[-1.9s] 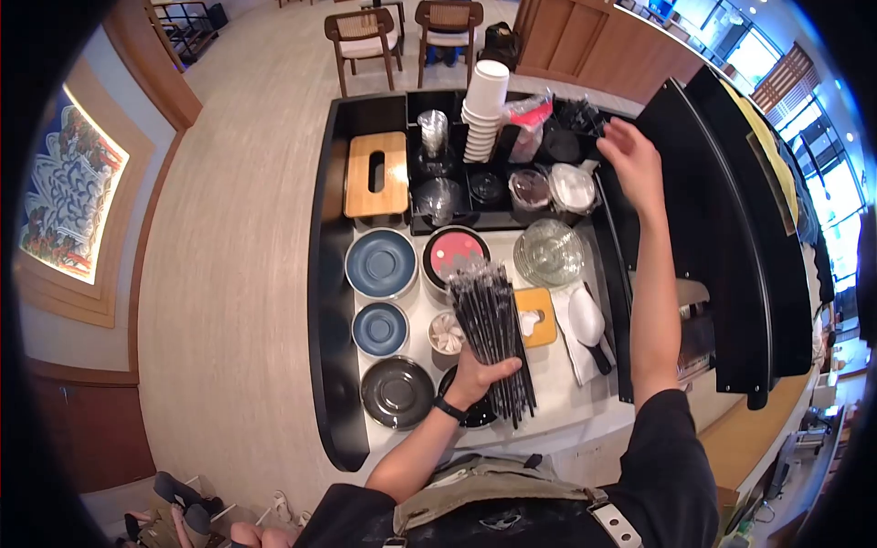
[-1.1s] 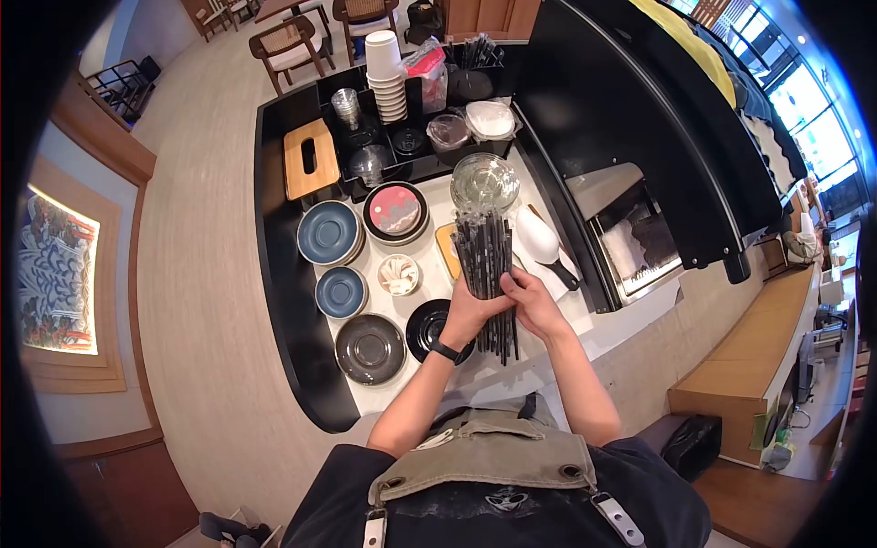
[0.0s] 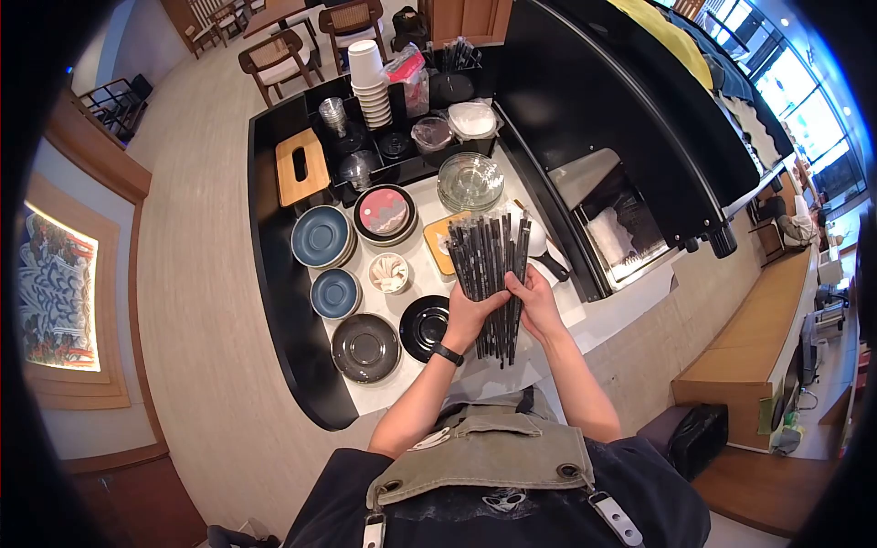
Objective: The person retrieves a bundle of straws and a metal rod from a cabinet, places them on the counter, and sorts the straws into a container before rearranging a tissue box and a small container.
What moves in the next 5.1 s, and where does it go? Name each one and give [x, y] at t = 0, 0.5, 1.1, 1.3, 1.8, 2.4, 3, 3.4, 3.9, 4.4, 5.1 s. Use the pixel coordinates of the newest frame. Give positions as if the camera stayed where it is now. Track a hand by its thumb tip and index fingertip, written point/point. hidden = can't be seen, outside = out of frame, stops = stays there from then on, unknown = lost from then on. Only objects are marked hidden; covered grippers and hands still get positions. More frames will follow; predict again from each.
large bundle of wrapped black straws: [484, 281] [473, 281] [477, 281] [471, 280] [464, 284] [427, 313] [421, 309] [414, 293] [389, 271] [404, 266] [433, 277]
small bunch of wrapped black straws: [518, 274] [525, 275] [519, 272] [519, 269] [508, 274] [532, 275] [535, 263] [500, 21] [445, 41] [450, 55] [450, 55]
left hand: [505, 294]/[494, 272] [500, 292]/[491, 272] [502, 294]/[495, 272] [499, 295]/[493, 274] [491, 302]/[488, 276] [453, 324]/[440, 279] [446, 324]/[432, 278] [438, 307]/[437, 288] [417, 285]/[418, 270] [433, 275]/[426, 265] [462, 286]/[452, 269]
right hand: [510, 273]/[506, 263] [514, 269]/[510, 266] [502, 264]/[501, 265] [500, 266]/[499, 268] [489, 272]/[491, 279] [495, 266]/[507, 275] [505, 265]/[516, 271] [462, 20]/[471, 30] [426, 58]/[437, 54] [461, 60]/[463, 62] [462, 309]/[462, 292]

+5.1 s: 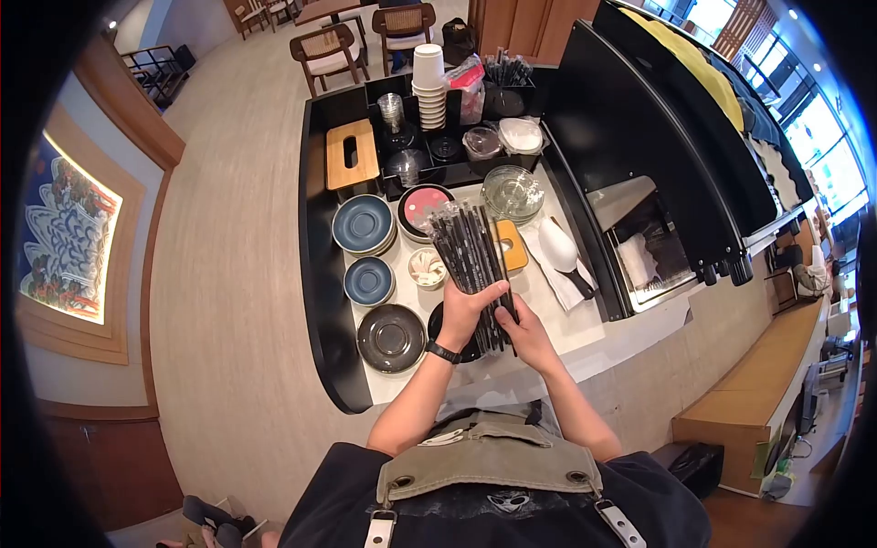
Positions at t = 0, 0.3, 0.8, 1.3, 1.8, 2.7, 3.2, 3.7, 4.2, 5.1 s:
large bundle of wrapped black straws: [474, 274] [474, 279] [474, 282] [473, 281] [476, 282] [489, 274] stops
small bunch of wrapped black straws: hidden hidden [514, 273] [513, 275] [513, 276] [539, 283] [538, 269] [538, 274] [539, 267] [539, 279]
left hand: [503, 286]/[494, 268] [501, 290]/[493, 272] [499, 292]/[494, 274] [500, 291]/[493, 275] [500, 295]/[494, 280] [514, 295]/[510, 280] [512, 294]/[509, 282] [515, 291]/[512, 269] [516, 286]/[516, 273] [513, 293]/[509, 269]
right hand: [498, 308]/[498, 293] [502, 310]/[505, 301] [508, 308]/[510, 297] [508, 310]/[513, 295] [512, 313]/[510, 297] [510, 294]/[512, 286] [511, 285]/[517, 278] [509, 285]/[514, 281] [514, 294]/[515, 275] [512, 286]/[509, 280]

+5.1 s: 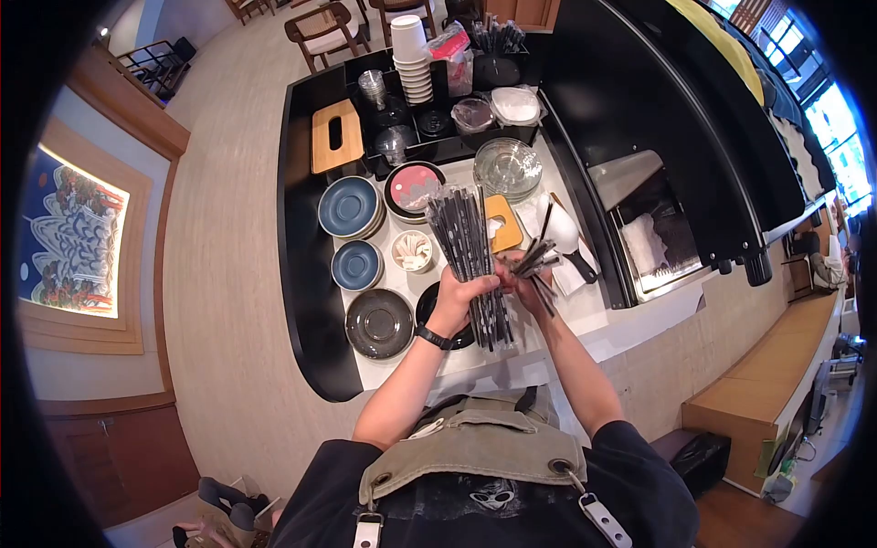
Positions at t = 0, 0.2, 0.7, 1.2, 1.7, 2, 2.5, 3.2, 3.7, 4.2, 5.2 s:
large bundle of wrapped black straws: [469, 260] [466, 258] [454, 232] [408, 215] [485, 237] [485, 236] [397, 236] [403, 284] [420, 286] [396, 263] [402, 264]
small bunch of wrapped black straws: [532, 263] [536, 259] [514, 286] [535, 273] [543, 267] [548, 264] [557, 257] [554, 246] [580, 57] outside [484, 28]
left hand: [496, 283]/[494, 254] [491, 278]/[487, 241] [475, 256]/[481, 213] [436, 233]/[436, 181] [500, 244]/[511, 200] [504, 241]/[507, 200] [420, 259]/[424, 200] [436, 307]/[433, 294] [452, 310]/[450, 299] [429, 282]/[428, 272] [433, 282]/[431, 272]
right hand: [503, 271]/[499, 264] [505, 263]/[502, 261] [502, 332]/[501, 330] [497, 293]/[503, 286] [492, 283]/[496, 275] [494, 274]/[496, 268] [505, 260]/[513, 262] [518, 248]/[516, 244] [530, 57]/[543, 68] [482, 4]/[494, 17] [485, 15]/[498, 7]

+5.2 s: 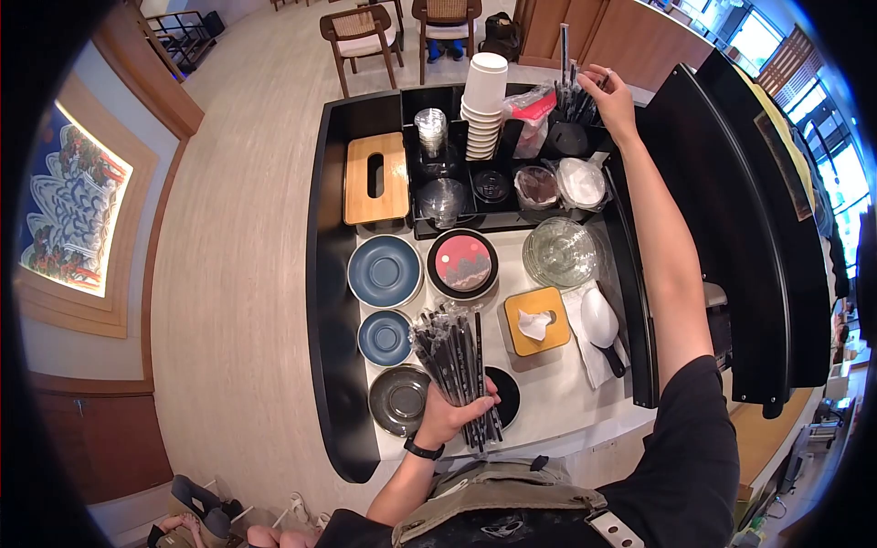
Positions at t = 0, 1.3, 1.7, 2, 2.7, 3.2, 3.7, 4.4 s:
large bundle of wrapped black straws: [458, 373] [464, 366] [465, 365] [465, 367] [485, 360] [530, 399] [536, 404] [525, 398]
small bunch of wrapped black straws: [575, 93] hidden hidden hidden [589, 110] stops
left hand: [492, 399]/[490, 386] [499, 391]/[496, 380] [501, 391]/[499, 379] [501, 393]/[498, 380] [518, 389]/[510, 366] [551, 423]/[548, 390] [547, 413]/[545, 394] [536, 408]/[532, 388]
right hand: [579, 76]/[589, 67] [565, 85]/[568, 72] [569, 96]/[570, 94] [577, 97]/[582, 89] [559, 316]/[562, 285] [535, 401]/[533, 373] [548, 391]/[539, 380] [545, 391]/[545, 373]

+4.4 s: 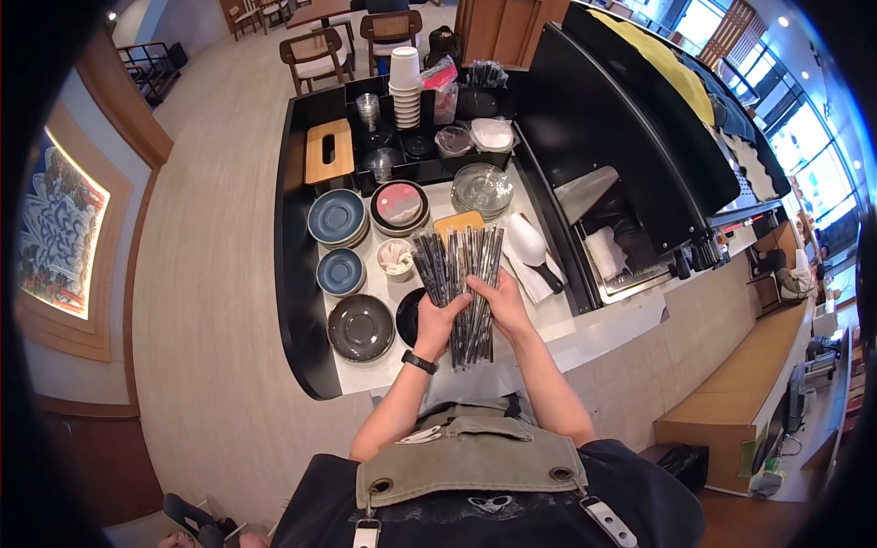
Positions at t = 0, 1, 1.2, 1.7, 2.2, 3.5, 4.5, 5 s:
large bundle of wrapped black straws: [456, 290] [424, 285] [419, 285] [433, 288] [456, 278] [444, 267] [387, 251] [388, 250]
small bunch of wrapped black straws: [482, 285] [512, 276] [523, 269] [527, 260] [524, 259] [548, 249] [487, 37] [474, 55]
left hand: [467, 297]/[462, 283] [448, 288]/[442, 287] [442, 286]/[436, 285] [456, 290]/[449, 287] [475, 280]/[465, 273] [469, 263]/[465, 264] [411, 246]/[410, 244] [414, 245]/[413, 244]
right hand: [471, 278]/[471, 266] [501, 255]/[501, 253] [510, 250]/[512, 255] [499, 250]/[504, 253] [491, 262]/[496, 262] [537, 241]/[527, 254] [464, 45]/[480, 55] [462, 72]/[475, 72]

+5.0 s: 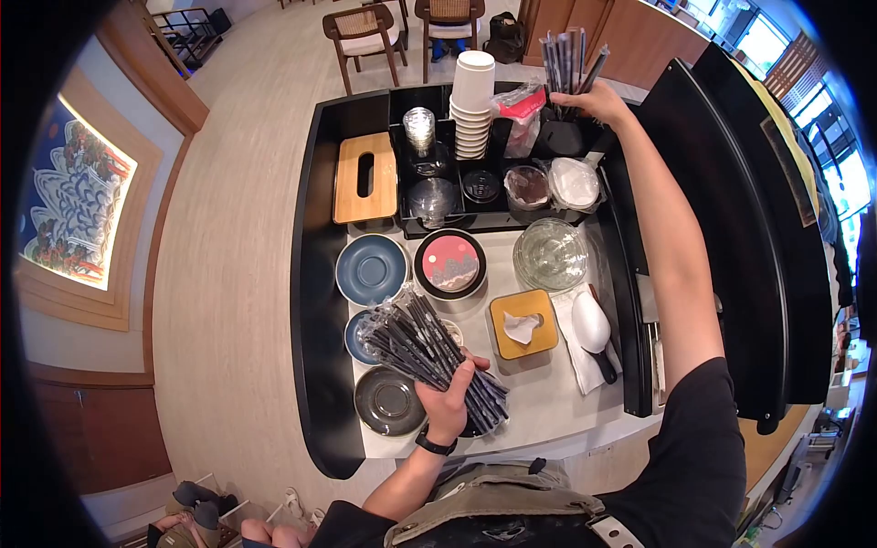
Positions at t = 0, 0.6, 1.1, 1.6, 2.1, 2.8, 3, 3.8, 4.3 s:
large bundle of wrapped black straws: [434, 362] [437, 360] [435, 361] [437, 359] [440, 358] [476, 374] [516, 400] [518, 422] [516, 416]
small bunch of wrapped black straws: [571, 79] [572, 96] [566, 99] [561, 100] [573, 105] stops
left hand: [468, 362]/[466, 355] [471, 362]/[469, 355] [468, 361]/[466, 354] [473, 362]/[471, 355] [476, 364]/[474, 357] [511, 392]/[508, 379] [527, 421]/[527, 393] [527, 432]/[528, 418] [532, 425]/[529, 409]
right hand: [552, 98]/[565, 98] [572, 27]/[584, 19] [539, 55]/[537, 52] [549, 91]/[552, 79] [571, 97]/[564, 80] [531, 369]/[529, 330] [517, 416]/[514, 393] [533, 415]/[524, 400] [538, 412]/[536, 398]

